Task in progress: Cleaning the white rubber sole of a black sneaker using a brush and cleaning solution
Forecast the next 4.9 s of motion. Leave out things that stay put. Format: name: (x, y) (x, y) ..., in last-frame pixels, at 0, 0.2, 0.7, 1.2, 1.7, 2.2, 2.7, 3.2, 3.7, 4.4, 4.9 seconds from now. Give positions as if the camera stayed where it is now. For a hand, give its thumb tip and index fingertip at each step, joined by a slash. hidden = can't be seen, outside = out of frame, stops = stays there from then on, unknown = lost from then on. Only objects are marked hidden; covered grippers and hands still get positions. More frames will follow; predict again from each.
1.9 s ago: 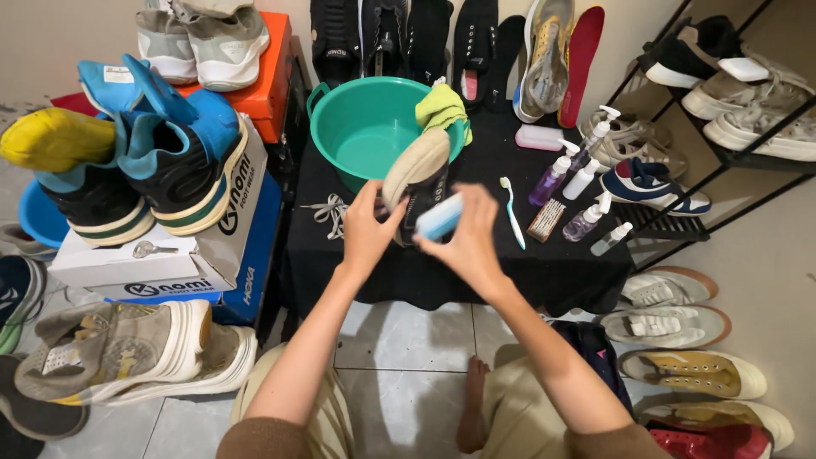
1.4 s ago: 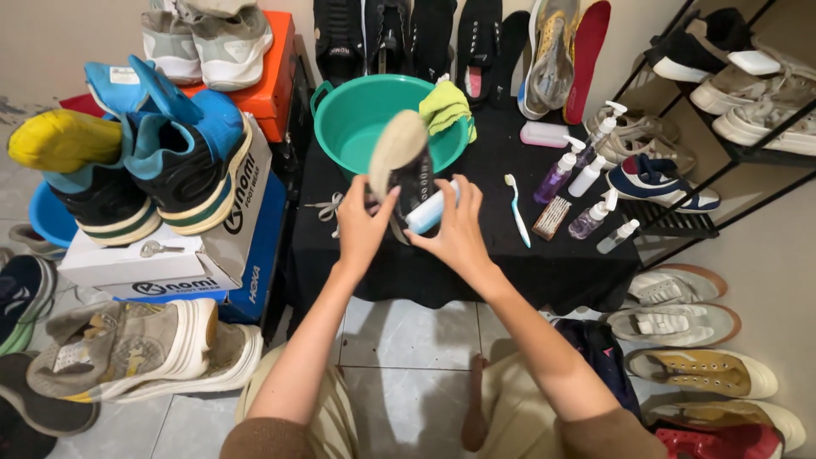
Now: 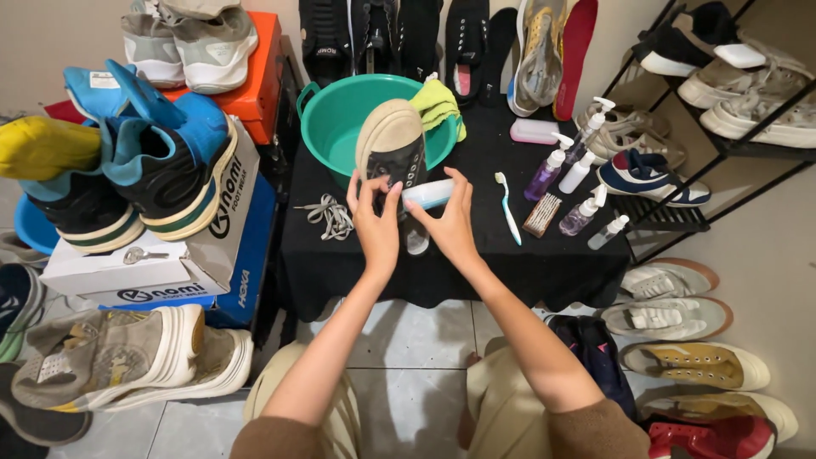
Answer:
black sneaker with off-white sole: (395, 163) (393, 169) (413, 180) (432, 179) (429, 176) (402, 155) (414, 164) (419, 170) (427, 174) (438, 187) (436, 190)
light blue scrub brush: (428, 195) (430, 193) (469, 164) (477, 176) (468, 177) (449, 189) (441, 193) (448, 194) (463, 185) (481, 175) (475, 177)
left hand: (400, 184)/(388, 195) (379, 179)/(375, 190) (386, 182)/(386, 187) (412, 182)/(413, 189) (410, 181)/(412, 185) (418, 186)/(411, 199) (420, 185)/(408, 180) (422, 189)/(416, 179) (424, 188)/(420, 177) (436, 197)/(434, 184) (433, 200)/(430, 188)
right hand: (405, 204)/(445, 167) (410, 197)/(449, 165) (435, 175)/(496, 142) (431, 195)/(493, 153) (425, 202)/(483, 155) (417, 207)/(459, 167) (415, 212)/(451, 168) (423, 214)/(457, 168) (430, 207)/(481, 157) (449, 187)/(502, 148) (445, 184)/(494, 149)

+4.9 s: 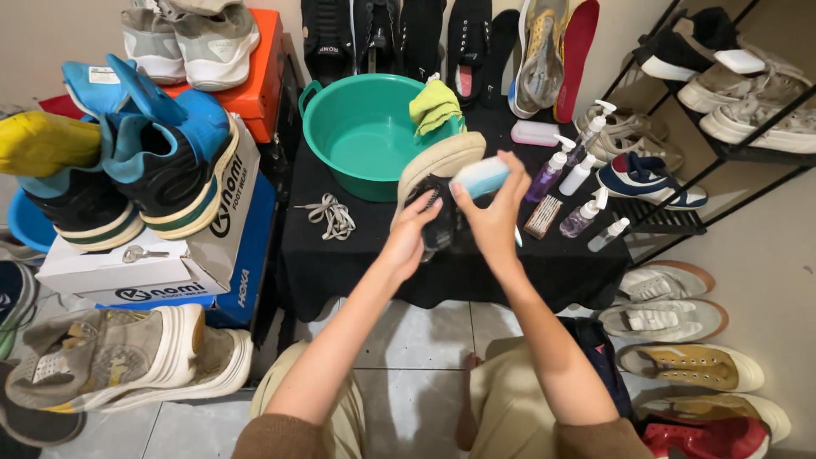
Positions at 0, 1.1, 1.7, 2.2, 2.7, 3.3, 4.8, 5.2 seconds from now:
black sneaker with off-white sole: (439, 191) (422, 181) (422, 205) (422, 213) (424, 209) (413, 213) (376, 220) (384, 224)
light blue scrub brush: (481, 179) (451, 197) (482, 185) (471, 189) (472, 195) (459, 194) (416, 214) (432, 201)
left hand: (435, 201)/(432, 189) (415, 196)/(414, 186) (420, 214)/(407, 224) (421, 207)/(419, 179) (416, 217)/(423, 195) (412, 220)/(412, 195) (376, 230)/(381, 203) (372, 237)/(378, 207)
right hand: (450, 186)/(500, 150) (425, 215)/(462, 169) (481, 186)/(493, 157) (468, 190)/(480, 160) (456, 200)/(483, 150) (455, 188)/(460, 159) (385, 235)/(416, 181) (429, 199)/(439, 171)

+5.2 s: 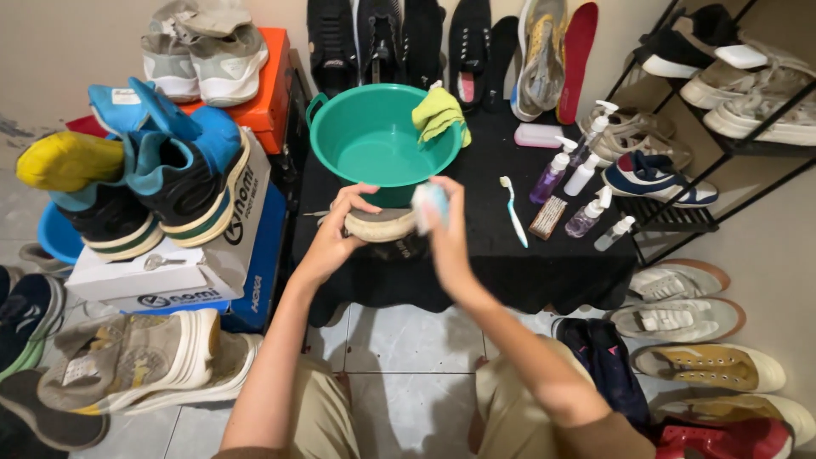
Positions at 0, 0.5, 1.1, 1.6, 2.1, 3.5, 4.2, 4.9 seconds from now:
black sneaker with off-white sole: (385, 229) (390, 231) (383, 223) (392, 229) (409, 220) (396, 236) (410, 235) (388, 240)
light blue scrub brush: (430, 207) (433, 206) (423, 210) (449, 205) (476, 198) (429, 227) (450, 210) (409, 242)
left hand: (374, 241)/(378, 213) (376, 241)/(373, 210) (387, 228)/(367, 196) (388, 221)/(368, 200) (381, 209)/(364, 192) (390, 249)/(381, 220) (408, 244)/(394, 219) (408, 254)/(394, 231)
right hand: (425, 204)/(437, 178) (426, 203)/(435, 186) (421, 200)/(425, 187) (456, 188)/(455, 188) (477, 189)/(478, 182) (407, 233)/(433, 199) (434, 206)/(457, 190) (372, 273)/(401, 214)

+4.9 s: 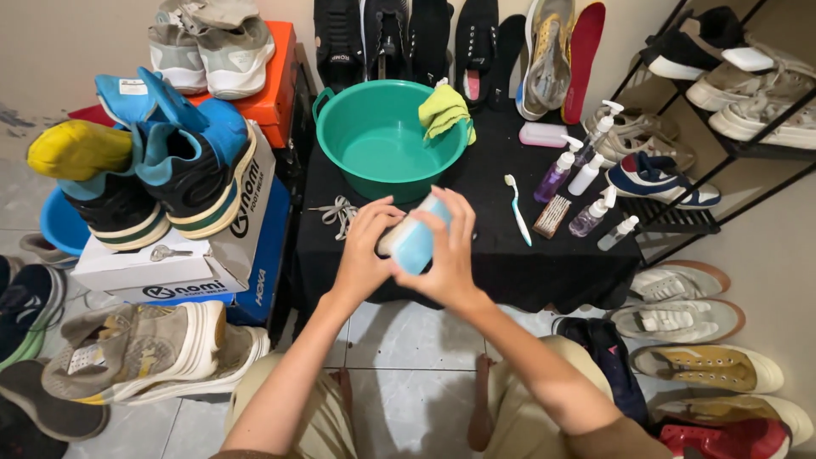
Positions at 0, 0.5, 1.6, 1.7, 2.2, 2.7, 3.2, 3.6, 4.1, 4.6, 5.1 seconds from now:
black sneaker with off-white sole: (396, 235) (397, 244) (409, 242) (422, 237) (411, 245) (405, 249) (419, 229) (420, 233) (430, 238) stops
light blue scrub brush: (418, 237) (423, 245) (439, 231) (451, 218) (440, 237) (426, 254) (413, 261) (447, 214) (455, 207) stops
right hand: (381, 267)/(411, 210) (388, 279)/(413, 218) (413, 249)/(433, 198) (430, 227)/(446, 192) (412, 260)/(432, 203) (395, 298)/(409, 235) (386, 306)/(390, 248) (432, 226)/(445, 189) (441, 208)/(455, 191) stops

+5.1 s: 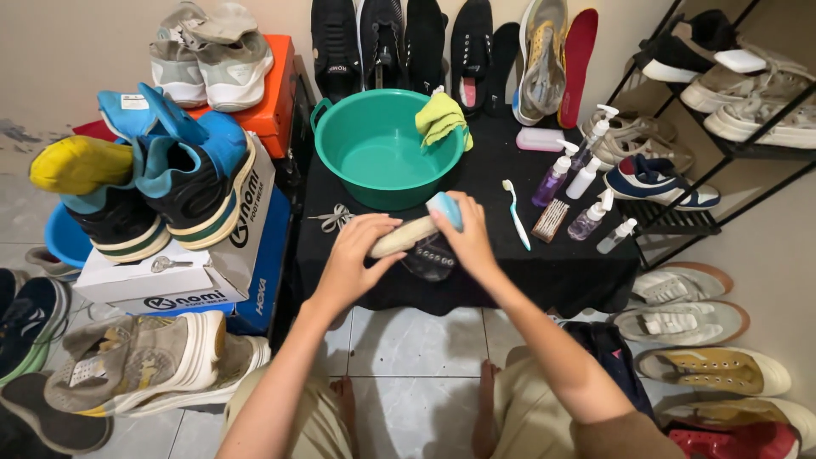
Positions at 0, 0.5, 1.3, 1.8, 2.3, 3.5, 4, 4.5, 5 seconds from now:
black sneaker with off-white sole: (418, 245) (404, 240) (412, 244) (412, 246) (410, 248) (407, 246) (405, 243) (405, 247) (401, 248)
left hand: (404, 253)/(396, 230) (393, 248)/(383, 224) (389, 257)/(379, 230) (387, 261)/(376, 236) (386, 264)/(378, 241) (380, 258)/(369, 235) (369, 255)/(359, 231) stops
right hand: (432, 215)/(443, 198) (413, 226)/(428, 199) (439, 204)/(454, 182) (440, 206)/(454, 190) (432, 218)/(447, 195) (436, 215)/(448, 192) (446, 215)/(458, 196) (435, 221)/(447, 195) (422, 226)/(429, 195)

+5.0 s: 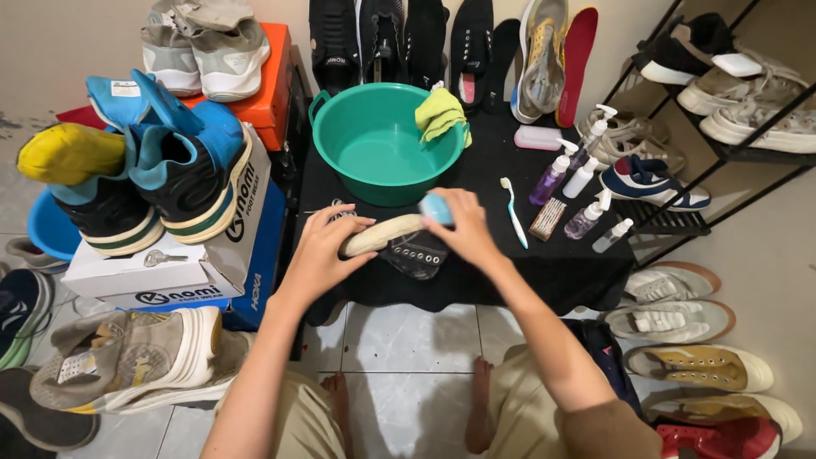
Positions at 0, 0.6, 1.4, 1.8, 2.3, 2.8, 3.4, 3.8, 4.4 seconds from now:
light blue scrub brush: (436, 210) (446, 210) (435, 212) (444, 209) (441, 207) (428, 214) (433, 209) (421, 220) (432, 217)
right hand: (424, 223)/(432, 192) (432, 222)/(442, 194) (416, 226)/(426, 188) (430, 220)/(439, 192) (426, 215)/(439, 191) (414, 226)/(421, 193) (430, 208)/(440, 179) (402, 234)/(410, 199) (416, 232)/(422, 198)

